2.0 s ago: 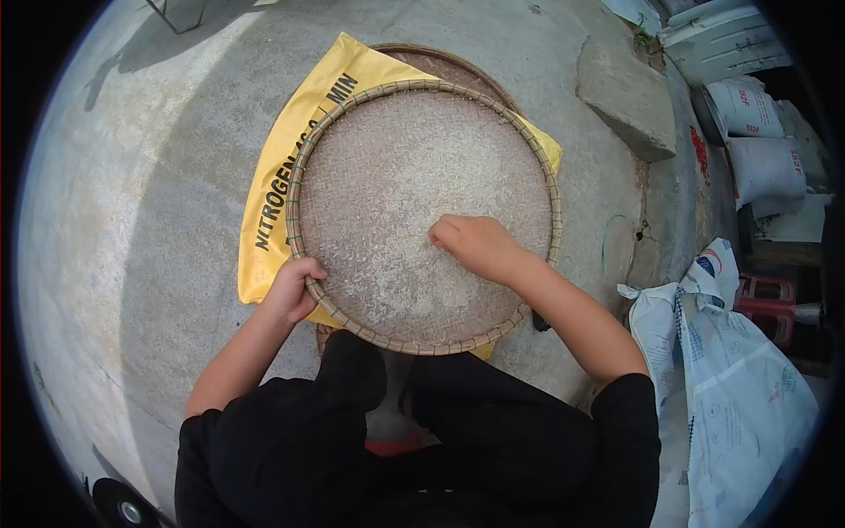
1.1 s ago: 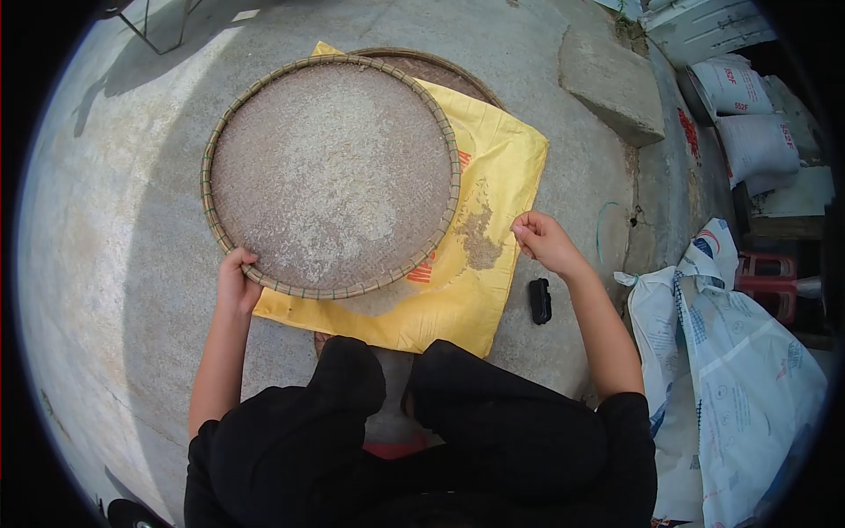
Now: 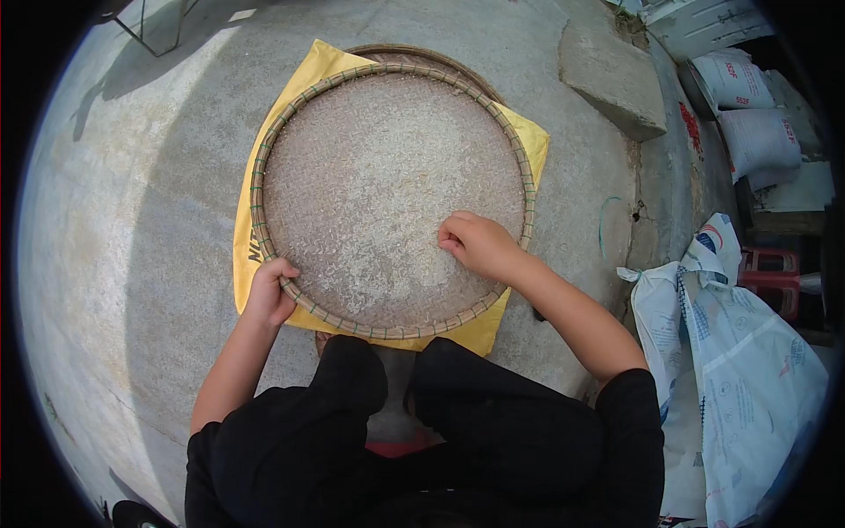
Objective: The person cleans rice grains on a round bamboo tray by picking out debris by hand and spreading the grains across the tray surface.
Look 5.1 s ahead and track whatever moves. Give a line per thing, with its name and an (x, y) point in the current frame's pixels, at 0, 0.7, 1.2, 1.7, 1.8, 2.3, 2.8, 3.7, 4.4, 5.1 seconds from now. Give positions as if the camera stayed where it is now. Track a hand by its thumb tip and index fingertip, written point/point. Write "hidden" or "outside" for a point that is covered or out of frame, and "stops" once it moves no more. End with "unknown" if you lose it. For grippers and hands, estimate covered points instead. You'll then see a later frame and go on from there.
left hand: (293, 269)/(305, 242) (292, 268)/(302, 241) (291, 263)/(303, 238) (291, 260)/(302, 234) (290, 260)/(301, 235) (291, 260)/(301, 234) (292, 261)/(304, 237) (296, 255)/(305, 231) (295, 249)/(308, 224) (296, 248)/(309, 222)
right hand: (446, 244)/(449, 241) (498, 247)/(502, 237) (435, 255)/(434, 246) (469, 243)/(471, 238) (499, 244)/(504, 238) (452, 255)/(454, 246) (435, 255)/(435, 252) (523, 233)/(527, 225) (466, 238)/(467, 232) (466, 239)/(465, 236)

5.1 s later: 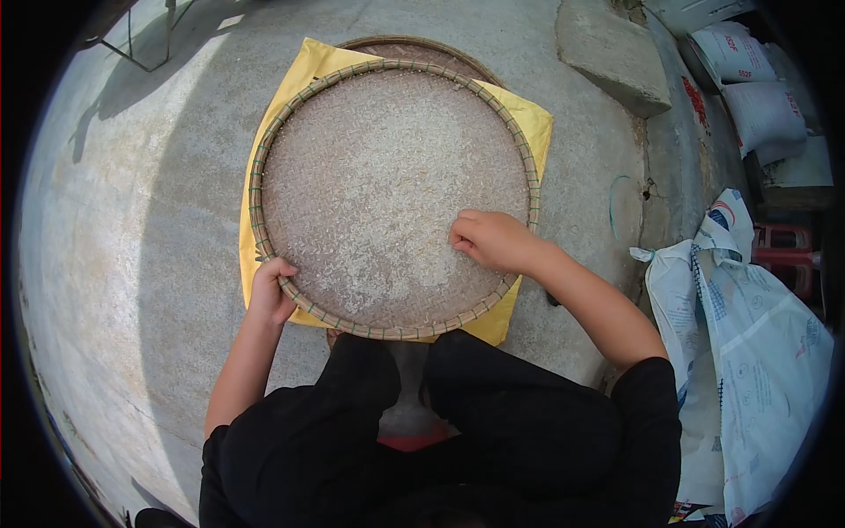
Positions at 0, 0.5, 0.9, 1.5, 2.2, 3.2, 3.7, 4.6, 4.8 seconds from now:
right hand: (464, 246)/(463, 243) (541, 240)/(542, 234) (502, 235)/(506, 229) (542, 233)/(549, 225) (441, 259)/(442, 253) (460, 264)/(462, 254) (437, 263)/(435, 258) (496, 246)/(492, 240) (552, 237)/(556, 226)

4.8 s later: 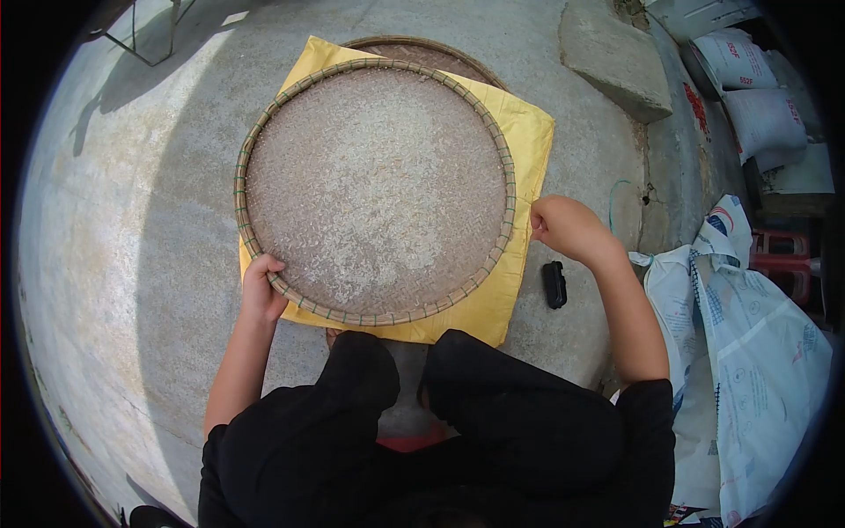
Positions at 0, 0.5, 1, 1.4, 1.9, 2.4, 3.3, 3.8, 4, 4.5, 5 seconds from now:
right hand: (538, 234)/(541, 224) (423, 205)/(427, 199) (419, 202)/(426, 199) (448, 202)/(453, 200) (482, 199)/(487, 186) (420, 213)/(422, 206) (489, 203)/(494, 193) (501, 208)/(507, 203) (543, 206)/(549, 200) (476, 191)/(482, 188) (477, 194)/(481, 191)

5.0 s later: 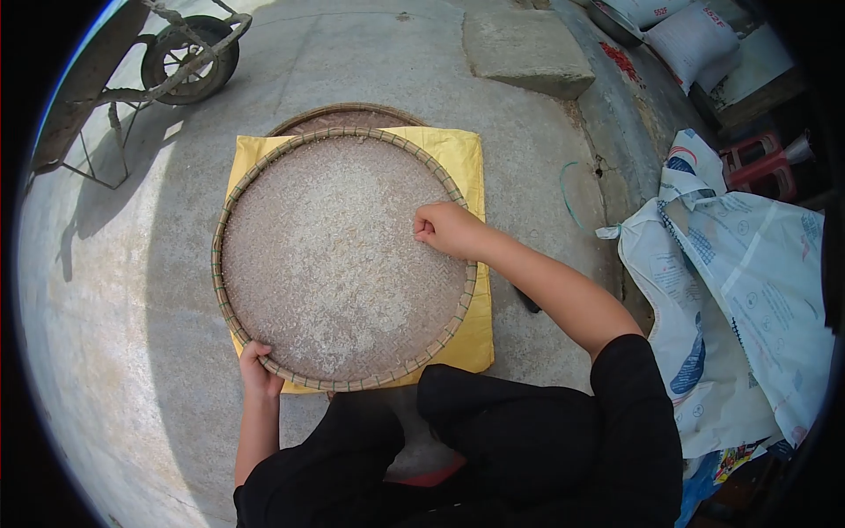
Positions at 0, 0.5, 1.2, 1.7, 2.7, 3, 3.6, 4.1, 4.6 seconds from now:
round bamboo tray with rice: (345, 259) (347, 261) (346, 265) (342, 262) (342, 267) (367, 264) (361, 277) (377, 267) (375, 273)
left hand: (266, 347)/(272, 320) (264, 350)/(269, 320) (264, 352)/(267, 322) (266, 353)/(269, 323) (264, 355)/(266, 327) (269, 345)/(279, 316) (267, 320)/(282, 300) (276, 323)/(284, 303) (280, 326)/(287, 311)
right hand: (419, 236)/(423, 232) (423, 236)/(429, 233) (420, 253)/(422, 248) (470, 245)/(467, 237) (489, 234)/(491, 225) (478, 178)/(458, 192) (486, 220)/(476, 228) (486, 218)/(481, 232) (479, 223)/(472, 235)

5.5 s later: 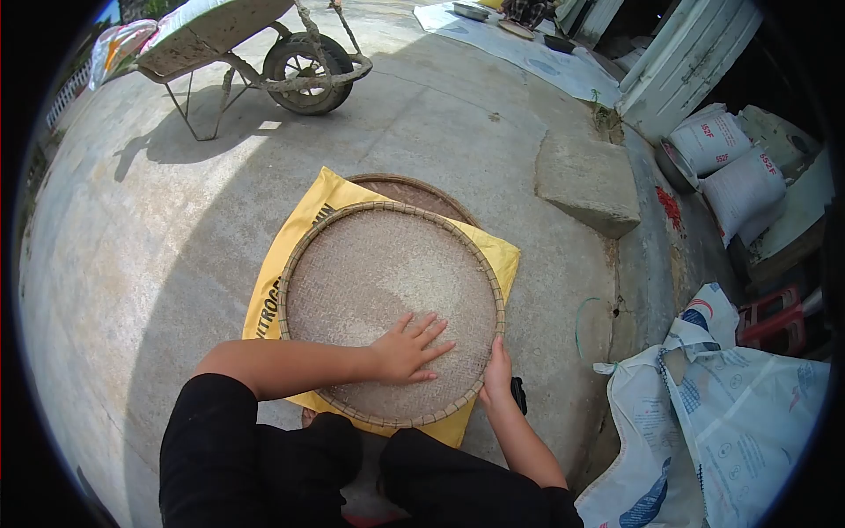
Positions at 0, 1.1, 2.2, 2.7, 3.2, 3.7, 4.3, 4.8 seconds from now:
round bamboo tray with rice: (392, 314) (394, 296) (427, 299) (436, 304) (408, 327) (370, 318) (373, 317) (384, 324)
left hand: (435, 371)/(451, 339) (411, 360)/(433, 334) (374, 353)/(388, 319) (336, 267)/(336, 239) (325, 287)/(331, 291) (288, 284)/(298, 286) (291, 289)/(299, 285) (298, 301)/(304, 296)
right hand: (500, 336)/(480, 334) (506, 331)/(486, 325) (525, 336)/(505, 333) (526, 338)/(505, 335) (513, 339)/(496, 341) (455, 353)/(457, 362) (471, 338)/(468, 349) (482, 335)/(476, 348)

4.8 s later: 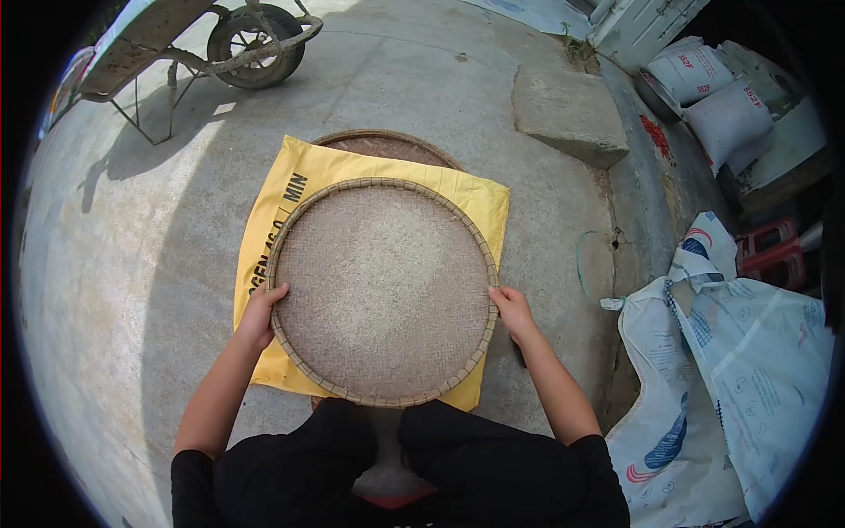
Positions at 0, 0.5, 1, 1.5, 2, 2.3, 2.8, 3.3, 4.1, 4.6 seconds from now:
round bamboo tray with rice: (383, 292) (372, 295) (394, 303) (364, 292) (382, 289) (392, 300) (372, 292) (375, 308) (362, 307) (367, 296)
left hand: (285, 286)/(290, 279) (282, 286)/(287, 276) (299, 303)/(304, 295) (248, 273)/(260, 270) (236, 295)/(249, 285) (249, 300)/(260, 293) (253, 284)/(261, 274) (284, 311)/(285, 300) (279, 318)/(281, 307) (278, 316)/(281, 306)
right hand: (490, 286)/(485, 300) (480, 293)/(479, 304) (494, 295)/(495, 305) (507, 272)/(507, 286) (526, 253)/(527, 266) (534, 267)/(533, 281) (504, 285)/(511, 290) (476, 305)/(485, 309) (441, 292)/(436, 278) (400, 297)/(396, 281)

